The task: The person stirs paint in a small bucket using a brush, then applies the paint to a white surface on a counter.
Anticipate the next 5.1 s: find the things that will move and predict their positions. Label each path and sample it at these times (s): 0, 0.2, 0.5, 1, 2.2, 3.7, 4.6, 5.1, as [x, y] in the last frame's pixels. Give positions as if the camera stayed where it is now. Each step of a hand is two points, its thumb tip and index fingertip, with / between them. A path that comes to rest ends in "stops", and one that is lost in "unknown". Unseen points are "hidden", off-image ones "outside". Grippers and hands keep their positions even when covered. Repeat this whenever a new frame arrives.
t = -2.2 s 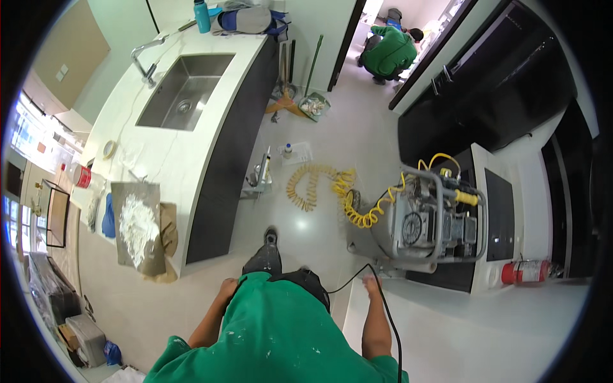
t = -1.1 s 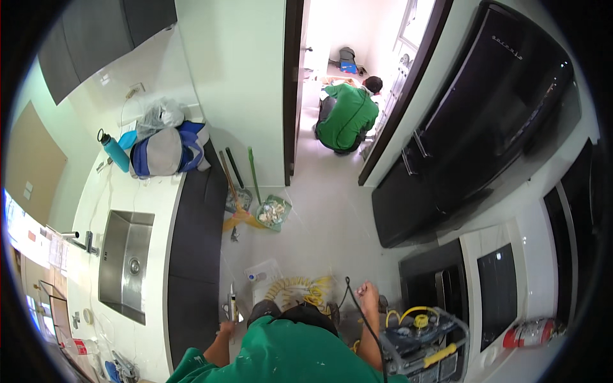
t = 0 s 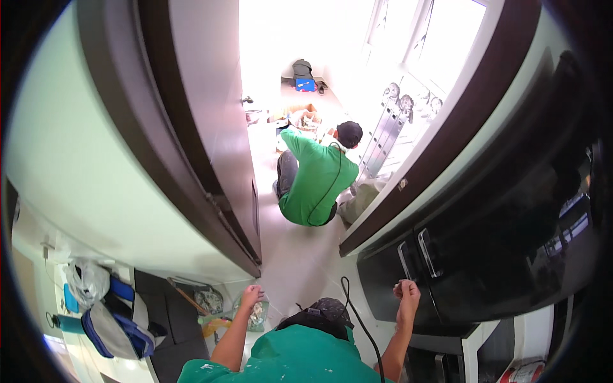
left hand: [261, 288]/[260, 287] [268, 272]/[266, 272] [264, 250]/[263, 254] [269, 200]/[266, 204] [264, 185]/[263, 188] [259, 180]/[257, 184] stops
right hand: [406, 280]/[401, 283] [416, 230]/[414, 230] [436, 159]/[439, 153] [445, 126]/[454, 117] [447, 132]/[451, 124] [445, 128]/[447, 119] [437, 123]/[444, 119] [450, 135]/[454, 128]

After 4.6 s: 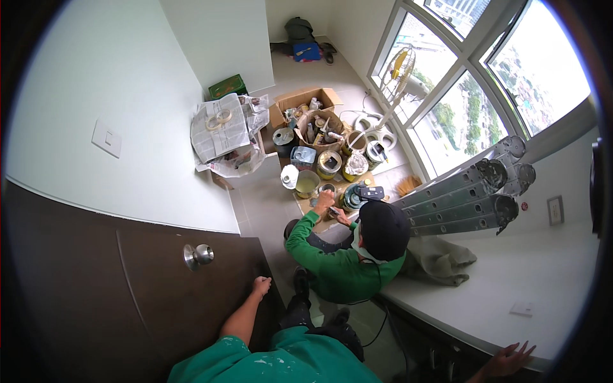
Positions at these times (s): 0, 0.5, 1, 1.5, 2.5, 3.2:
left hand: [271, 277]/[269, 281] [269, 277]/[268, 280] [268, 277]/[267, 280] [343, 226]/[343, 223] [261, 270]/[263, 271] [280, 222]/[282, 222]

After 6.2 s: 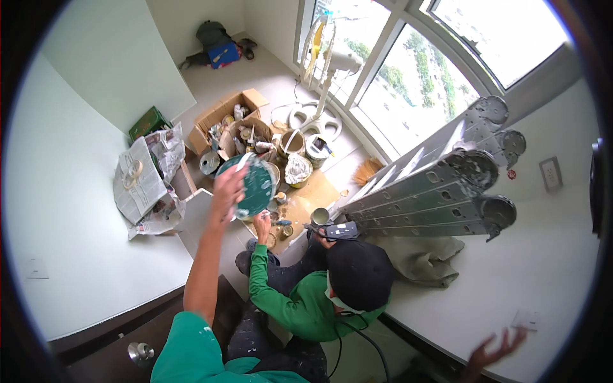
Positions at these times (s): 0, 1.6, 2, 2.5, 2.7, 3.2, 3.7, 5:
green paint bucket with yellow label: [249, 190] [208, 249] [208, 260] [202, 256] [196, 256] [155, 310] hidden outside
round green bucket lid with white-painted underside: [246, 187] [203, 255] [203, 265] [197, 261] [191, 260] [148, 314] hidden outside
paintbrush with pale bristles: [325, 146] [325, 146] [337, 143] [339, 147] [325, 131] [322, 82] [390, 362] hidden
left hand: [243, 170]/[249, 166] [196, 265]/[196, 263] [196, 274]/[196, 273] [190, 271]/[190, 269] [183, 269]/[184, 267] [140, 288]/[143, 284] unknown
right hand: [497, 331]/[509, 326] [325, 160]/[330, 155] [333, 148]/[343, 141] [327, 152]/[336, 152] [315, 135]/[323, 136] [314, 131]/[307, 133] outside unknown

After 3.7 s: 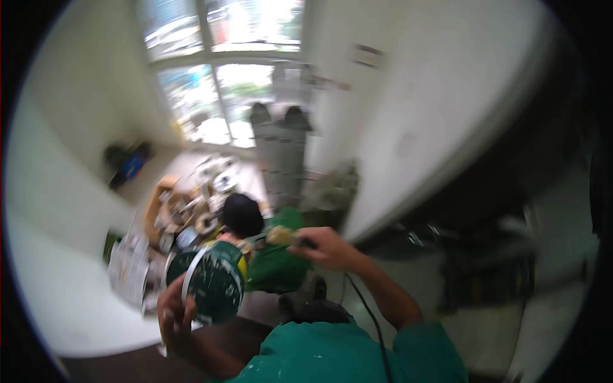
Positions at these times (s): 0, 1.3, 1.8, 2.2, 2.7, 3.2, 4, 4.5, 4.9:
green paint bucket with yellow label: [216, 276] [491, 290] [507, 329] [526, 341] [544, 331] hidden hidden hidden hidden
round green bucket lid with white-painted underside: [206, 285] [488, 283] [496, 331] [511, 349] [529, 352] [546, 331] [552, 337] hidden hidden
paintbrush with pale bristles: [295, 239] [533, 286] [528, 351] [527, 349] [543, 347] [549, 324] [556, 330] hidden hidden
left hand: [166, 309]/[184, 275] [496, 275]/[496, 285] [509, 319]/[507, 331] [517, 334]/[517, 344] [531, 331]/[532, 339] unknown
right hand: [291, 250]/[295, 244] [542, 288]/[543, 290] [537, 335]/[535, 341] [530, 345]/[527, 349] [544, 341]/[546, 340] [550, 331]/[552, 329] unknown

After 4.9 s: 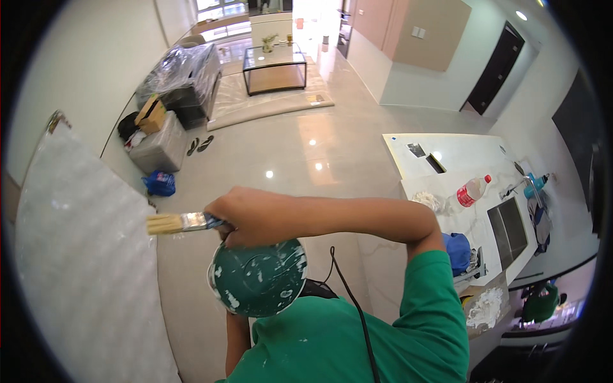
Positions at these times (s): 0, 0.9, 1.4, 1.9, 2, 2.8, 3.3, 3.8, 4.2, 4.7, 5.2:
green paint bucket with yellow label: hidden hidden hidden hidden hidden [451, 161] [442, 187] [454, 174] stops
round green bucket lid with white-painted underside: [258, 274] [429, 163] [434, 205] [432, 209] [432, 209] [432, 209] [432, 209] [439, 206] [460, 176] [434, 169] [392, 96]
paintbrush with pale bristles: [193, 222] [472, 156] [428, 215] [440, 226] [433, 200] [459, 191] [444, 236] [446, 235] [463, 210] [446, 254] [393, 113]
right hand: [232, 240]/[229, 230] [446, 153]/[456, 158] [434, 216]/[435, 213] [427, 216]/[426, 222] [423, 193]/[420, 197] [452, 184]/[448, 188] [438, 230]/[441, 235] [440, 228]/[443, 233] [461, 202]/[462, 204] [437, 239]/[429, 243] [389, 107]/[389, 115]

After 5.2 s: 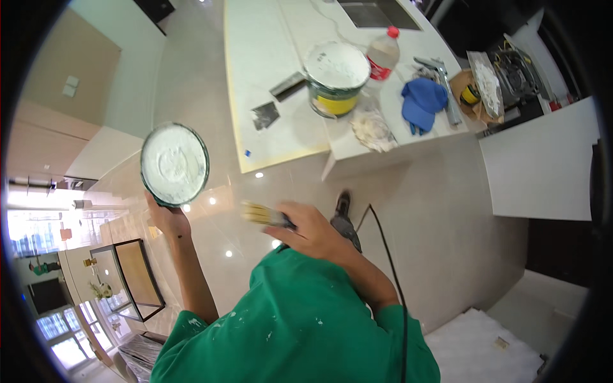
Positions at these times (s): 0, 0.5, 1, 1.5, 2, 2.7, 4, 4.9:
round green bucket lid with white-painted underside: [174, 165] [157, 233] [154, 217] [179, 247] [182, 243] [231, 151] [271, 219] [287, 232]
paintbrush with pale bristles: [276, 218] outside [366, 170] [290, 237] [305, 240] [336, 248] [310, 196] [308, 209]
left hand: [146, 195]/[153, 180] [145, 262]/[143, 249] [142, 247]/[141, 232] [164, 278]/[164, 264] [164, 273]/[165, 259] [183, 163]/[200, 152] [263, 295]/[272, 296] [300, 316]/[311, 317]
right hand: [269, 234]/[279, 225] outside [350, 178]/[359, 187] [294, 244]/[300, 236] [310, 242]/[311, 239] [337, 253]/[337, 248] [299, 199]/[301, 208] [300, 217]/[304, 223]

